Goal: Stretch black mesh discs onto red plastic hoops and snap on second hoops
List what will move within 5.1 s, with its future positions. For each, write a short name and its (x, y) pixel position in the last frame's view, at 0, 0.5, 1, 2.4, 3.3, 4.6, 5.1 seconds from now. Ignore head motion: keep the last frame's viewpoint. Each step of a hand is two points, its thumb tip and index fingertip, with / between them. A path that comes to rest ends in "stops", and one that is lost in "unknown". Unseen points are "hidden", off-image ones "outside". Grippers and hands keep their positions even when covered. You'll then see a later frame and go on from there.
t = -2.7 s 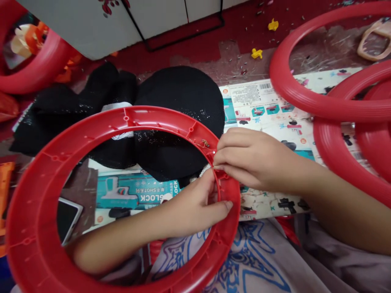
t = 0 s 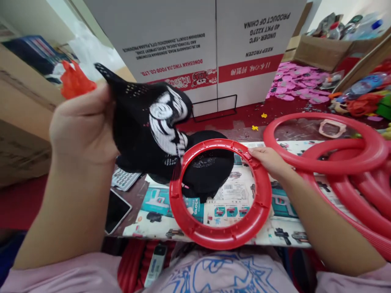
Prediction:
red plastic hoop half: (221, 194) (212, 194) (216, 195) (224, 190) (227, 193) stops
black mesh disc with Throw Ball logo: (150, 126) (230, 200) (244, 181) (218, 170) (220, 173) (221, 170) (223, 171)
left hand: (122, 90)/(140, 82) (216, 173)/(219, 177) (201, 156)/(204, 154) (207, 151)/(206, 154) (208, 151)/(206, 156) (211, 154)/(217, 149) (211, 155)/(216, 150)
right hand: (246, 151)/(246, 158) (242, 190)/(232, 186) (255, 158)/(250, 159) (222, 154)/(213, 154) (221, 157)/(213, 151) (226, 149)/(217, 147) (225, 152)/(219, 150)

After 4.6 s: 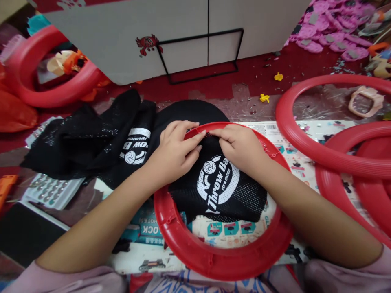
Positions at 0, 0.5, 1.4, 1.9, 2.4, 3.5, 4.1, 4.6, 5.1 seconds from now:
red plastic hoop half: (223, 202) (224, 202) (217, 218) (216, 214) (215, 213) (216, 213) (218, 210) (217, 210) (208, 211)
black mesh disc with Throw Ball logo: (217, 182) (218, 181) (210, 190) (208, 190) (209, 190) (210, 190) (213, 187) (214, 187) (204, 190)
left hand: (198, 146)/(207, 135) (198, 146)/(206, 136) (203, 139)/(199, 142) (202, 143)/(199, 147) (201, 143)/(198, 147) (204, 137)/(204, 139) (206, 142)/(218, 141) (211, 145)/(219, 143) (204, 145)/(210, 141)
right hand: (221, 137)/(207, 132) (220, 140)/(210, 135) (220, 153)/(207, 148) (219, 150)/(207, 146) (218, 151)/(206, 146) (223, 154)/(214, 152) (232, 145)/(222, 143) (231, 146)/(225, 146) (228, 155)/(218, 152)

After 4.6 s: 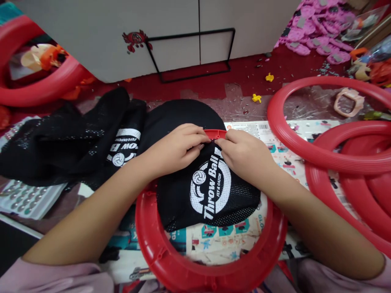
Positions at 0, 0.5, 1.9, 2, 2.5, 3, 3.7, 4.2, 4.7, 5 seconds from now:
red plastic hoop half: (211, 211) (201, 213) (207, 213) (206, 215) (212, 218) (213, 212) (213, 212) stops
black mesh disc with Throw Ball logo: (207, 187) (197, 191) (200, 190) (199, 191) (199, 191) (199, 190) (199, 188) (199, 189) (202, 187) (202, 188)
left hand: (203, 145)/(211, 142) (196, 145)/(202, 141) (203, 141)/(199, 144) (202, 145)/(202, 139) (194, 146)/(195, 136) (209, 138)/(206, 141) (205, 138)/(205, 142) (213, 140)/(219, 141) (215, 143)/(223, 141) (216, 145)/(224, 142)
right hand: (224, 146)/(218, 146) (221, 155)/(211, 152) (222, 148)/(216, 146) (224, 154)/(218, 153) (226, 153)/(216, 150) (226, 148)/(214, 144) (224, 149)/(217, 145) (231, 154)/(222, 151) (236, 146)/(225, 142) (235, 146)/(224, 141)

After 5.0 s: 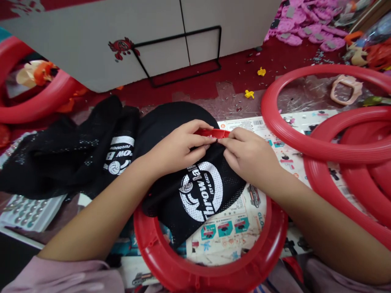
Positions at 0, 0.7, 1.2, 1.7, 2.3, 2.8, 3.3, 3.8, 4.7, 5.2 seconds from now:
left hand: (209, 145)/(218, 141) (208, 142)/(216, 142) (207, 142)/(217, 140) (208, 142)/(217, 142) (201, 139)/(206, 127) (193, 143)/(192, 138) (200, 139)/(200, 144) (201, 136)/(199, 143) stops
right hand: (229, 145)/(218, 141) (227, 143)/(219, 142) (227, 142)/(220, 143) (225, 142)/(221, 146) (230, 158)/(229, 161) (220, 155)/(223, 157) (227, 146)/(211, 141) (222, 145)/(210, 140) (224, 143)/(214, 140) (225, 145)/(217, 142)

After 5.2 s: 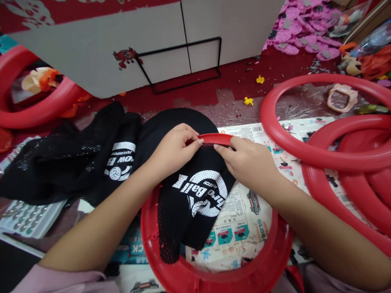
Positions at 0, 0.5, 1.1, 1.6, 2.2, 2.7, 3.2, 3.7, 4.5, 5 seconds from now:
red plastic hoop half: (216, 217) (217, 217) (217, 215) (217, 216) (223, 221) (225, 217) (224, 217) (215, 217) stops
black mesh disc with Throw Ball logo: (194, 195) (195, 196) (196, 194) (196, 194) (200, 207) (203, 206) (203, 204) (197, 209) stops
left hand: (201, 140)/(200, 149) (204, 144)/(210, 139) (207, 151)/(215, 144) (203, 148)/(212, 143) (201, 155)/(201, 143) (211, 143)/(212, 145) (212, 142)/(207, 148) (203, 138)/(203, 138) (213, 141)/(209, 147) (213, 142)/(209, 148)
right hand: (225, 152)/(217, 149) (228, 152)/(220, 150) (226, 146)/(221, 146) (228, 147)/(222, 148) (228, 155)/(219, 155) (230, 148)/(222, 148) (228, 148)/(219, 146) (230, 162)/(219, 161) (230, 149)/(221, 147) (230, 149)/(225, 149)

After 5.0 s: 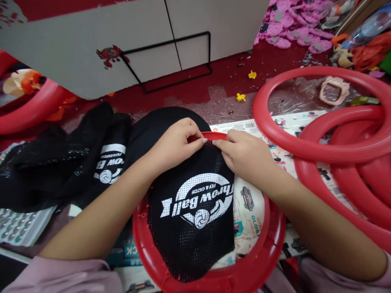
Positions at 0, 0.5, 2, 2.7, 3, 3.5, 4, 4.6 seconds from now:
red plastic hoop half: (209, 216) (210, 218) (204, 217) (205, 216) (200, 217) (205, 219) stops
black mesh disc with Throw Ball logo: (192, 207) (191, 208) (190, 211) (191, 208) (186, 214) (193, 214) stops
left hand: (204, 140)/(201, 147) (206, 143)/(205, 141) (203, 141)/(201, 143) (202, 140)/(198, 144) (198, 149)/(200, 139) (204, 146)/(207, 144) (202, 142)/(200, 146) (198, 147)/(201, 136)
right hand: (222, 147)/(218, 148) (224, 160)/(219, 153) (223, 154)/(211, 151) (221, 152)/(210, 145) (225, 167)/(213, 164) (221, 153)/(211, 150) (220, 150)/(211, 148) (223, 159)/(215, 157)

